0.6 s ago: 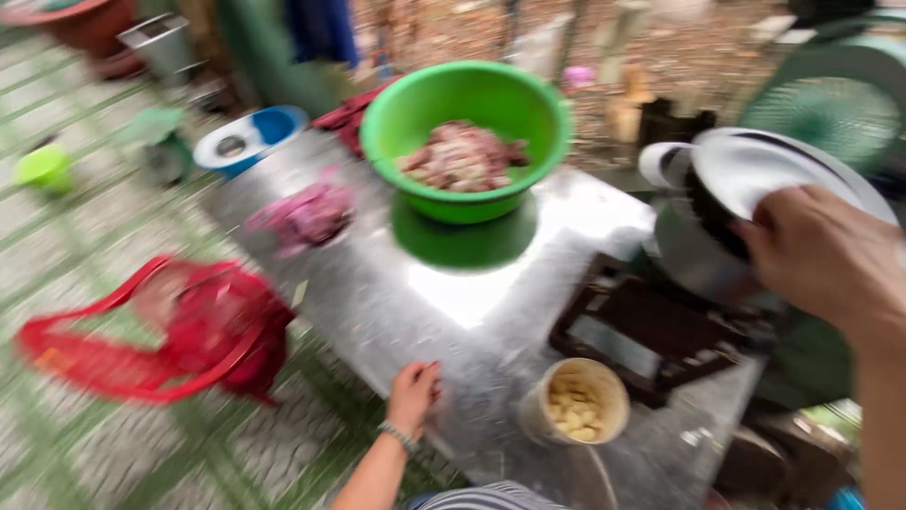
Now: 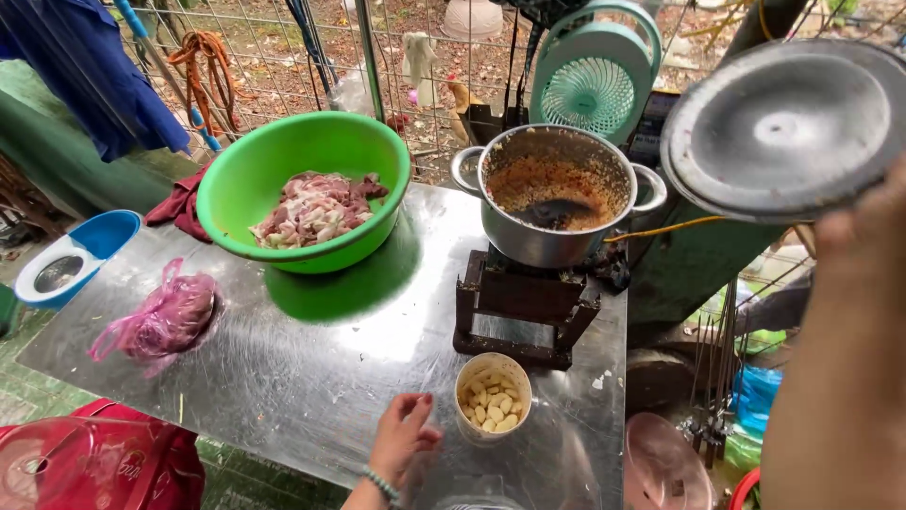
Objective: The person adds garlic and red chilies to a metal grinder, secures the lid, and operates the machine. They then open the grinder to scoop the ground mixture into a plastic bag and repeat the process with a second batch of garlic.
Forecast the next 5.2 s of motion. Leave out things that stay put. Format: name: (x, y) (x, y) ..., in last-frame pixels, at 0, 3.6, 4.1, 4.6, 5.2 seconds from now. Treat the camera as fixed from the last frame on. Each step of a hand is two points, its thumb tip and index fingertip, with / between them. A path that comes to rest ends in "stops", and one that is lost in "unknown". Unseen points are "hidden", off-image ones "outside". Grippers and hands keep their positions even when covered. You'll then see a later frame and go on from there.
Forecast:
round metal lid: (787, 130) hidden hidden (516, 390) (516, 390)
thin pink plastic bag: hidden (903, 364) outside (715, 374) (661, 434)
right hand: outside/(884, 106) outside outside (787, 428)/(773, 422) (668, 363)/(667, 371)

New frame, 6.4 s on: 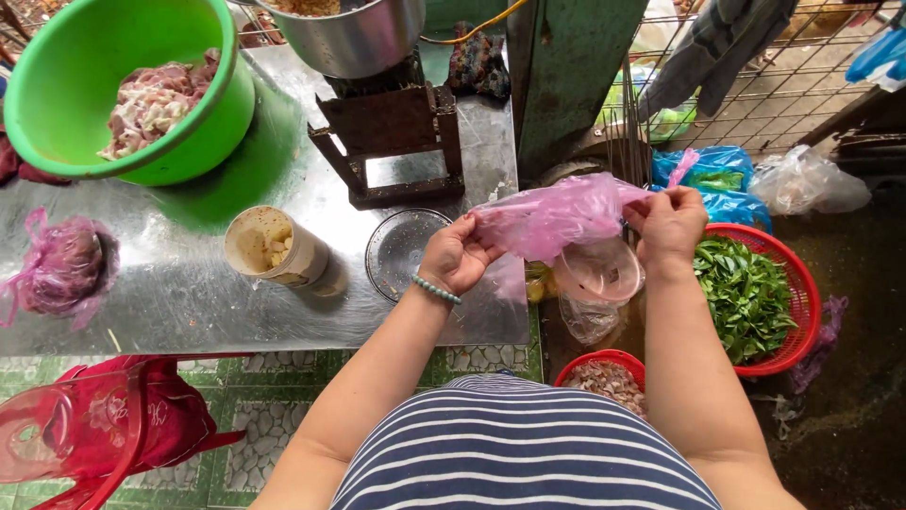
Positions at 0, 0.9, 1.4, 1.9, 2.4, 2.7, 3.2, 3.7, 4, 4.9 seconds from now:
thin pink plastic bag: (555, 217) (519, 236) (522, 227) (592, 231) (592, 230) (588, 223) (588, 230) (549, 231) (481, 264) (231, 304)
left hand: (473, 217)/(485, 210) (466, 227)/(456, 227) (439, 258)/(449, 216) (575, 302)/(611, 240) (495, 259)/(504, 266) (492, 243)/(493, 240) (501, 242)/(498, 239) (468, 273)/(472, 263) (410, 326)/(410, 317) (206, 343)/(187, 343)
right hand: (647, 194)/(658, 188) (592, 194)/(583, 185) (599, 230)/(576, 188) (644, 188)/(604, 176) (696, 197)/(676, 208) (659, 277)/(684, 259) (675, 264)/(690, 255) (628, 256)/(637, 227) (562, 244)/(580, 235) (299, 240)/(299, 234)

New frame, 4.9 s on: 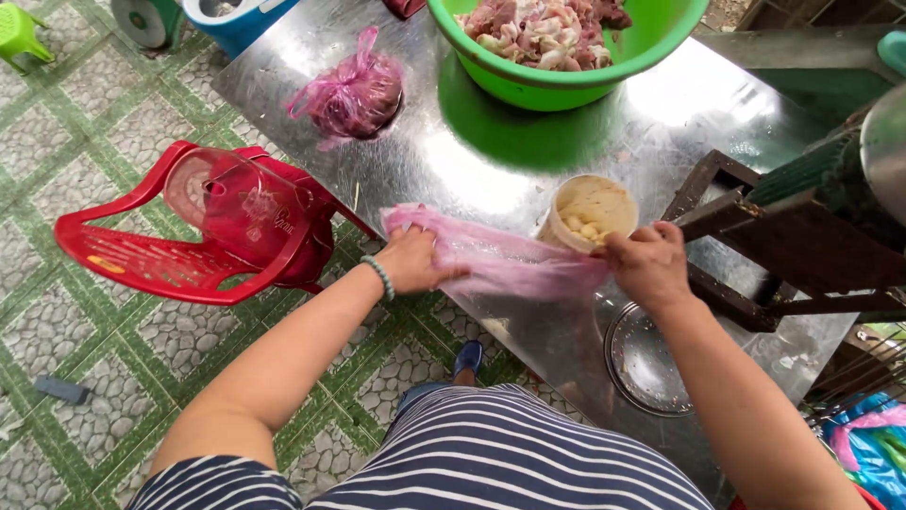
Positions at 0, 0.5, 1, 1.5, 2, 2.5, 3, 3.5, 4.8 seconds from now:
round metal lid: (653, 357) (653, 357) (653, 357) (653, 357) (653, 357) (653, 357) (653, 357) (653, 357) (615, 261)
thin pink plastic bag: (498, 259) (516, 230) (475, 211) (458, 220) (451, 238) (474, 258) (511, 226) (520, 236) (516, 224)
white plastic mug: (587, 220) (635, 125) (546, 274) (513, 273) (505, 262) (534, 200) (657, 263) (798, 394) (681, 348)
peeled garlic cloves: (585, 225) (585, 225) (585, 225) (585, 225) (585, 225) (585, 225) (507, 245) (508, 252) (535, 243)
left hand: (463, 280)/(430, 253) (471, 280)/(472, 239) (496, 304)/(493, 198) (488, 302)/(478, 216) (478, 313)/(465, 201) (474, 303)/(465, 193) (488, 266)/(506, 157) (548, 194)/(554, 164) (554, 226)/(549, 224)
right hand: (601, 257)/(605, 252) (645, 151)/(665, 153) (573, 218)/(567, 228) (521, 220)/(534, 244) (531, 217)/(539, 246) (537, 212)/(540, 228) (752, 265)/(733, 281) (818, 419)/(846, 444) (708, 389)/(742, 391)

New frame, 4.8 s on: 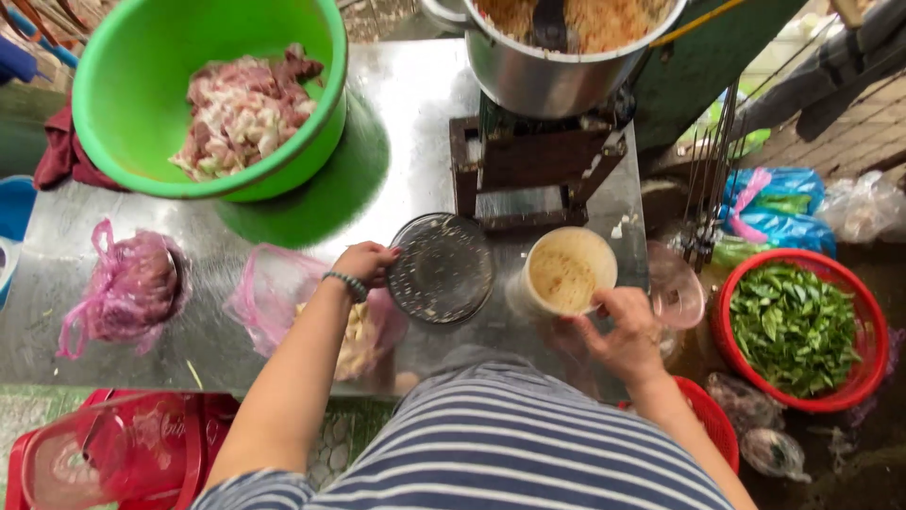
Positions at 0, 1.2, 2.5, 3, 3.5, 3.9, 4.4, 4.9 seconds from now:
round metal lid: (440, 268) (388, 261) stops
white plastic mug: (565, 275) (532, 302) stops
metal grinder pot with handles: (566, 42) (571, 16) (609, 131) (608, 143) (615, 147) (606, 143) (617, 144) (619, 145)
ground garlic and chili mixture: (587, 21) (587, 21) (587, 21) (570, 150) (562, 196) (548, 176) (557, 190) (572, 210)
left hand: (397, 256)/(392, 257) outside (477, 78)/(476, 115) (476, 99)/(471, 131) (478, 107)/(475, 138) (475, 97)/(474, 127) (484, 96)/(479, 131) (488, 99)/(484, 133)
right hand: (574, 317)/(595, 302) outside (665, 205)/(660, 200) (612, 161)/(615, 160) (609, 160)/(591, 133) (663, 68)/(644, 37) (581, 52)/(567, 64) (575, 139)/(565, 114)

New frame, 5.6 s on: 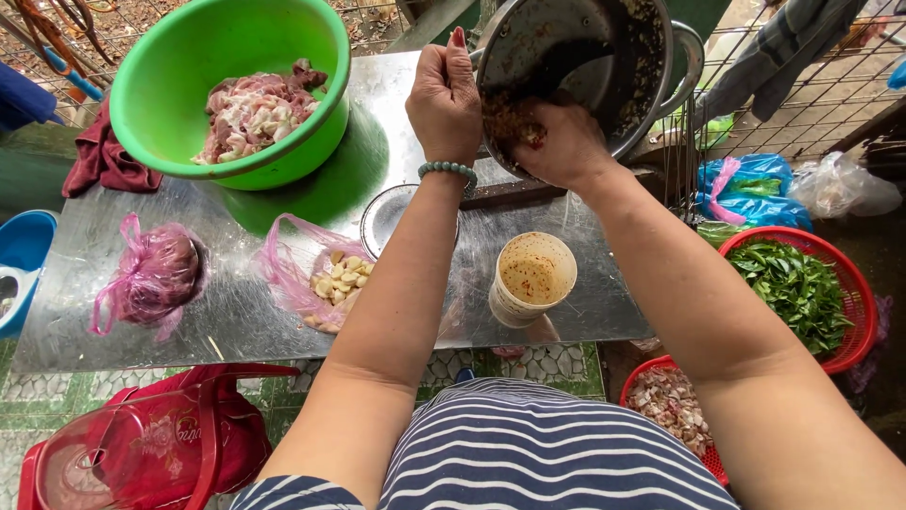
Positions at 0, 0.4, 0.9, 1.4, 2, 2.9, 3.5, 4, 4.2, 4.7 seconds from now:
metal grinder pot with handles: (573, 82) (575, 81) (584, 99) (574, 80) (572, 74) (572, 73) (570, 66) (574, 64) (574, 63) (577, 77)
ground garlic and chili mixture: (515, 127) (560, 126) (575, 244) (523, 276) stops
right hand: (516, 150)/(524, 119) (551, 103)/(557, 88) (560, 230)/(556, 215) (537, 268)/(526, 252) (575, 106)/(536, 65) (505, 133)/(500, 129) (506, 140)/(500, 133) (506, 78)/(495, 88) (535, 53)/(510, 62) (596, 172)/(563, 181)

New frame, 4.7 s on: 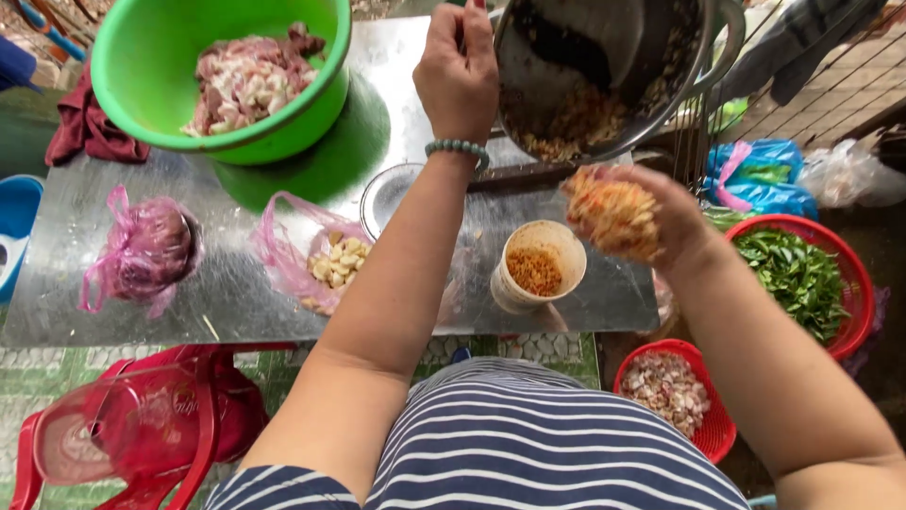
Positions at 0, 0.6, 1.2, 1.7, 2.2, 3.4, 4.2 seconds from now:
metal grinder pot with handles: (602, 64) (604, 82) (607, 47) (592, 51) (594, 49) (601, 85) (601, 96)
left hand: (476, 5)/(474, 35) (491, 23)/(483, 55) (480, 4)/(481, 40) (475, 9)/(477, 43) (476, 9)/(478, 43) (483, 72)/(482, 95) (490, 97)/(491, 112)
right hand: (613, 168)/(576, 175) (547, 251)/(540, 241) (592, 129)/(576, 114) (595, 113)/(593, 95) (548, 119)/(536, 112) (586, 235)/(590, 242) (524, 149)/(513, 138)

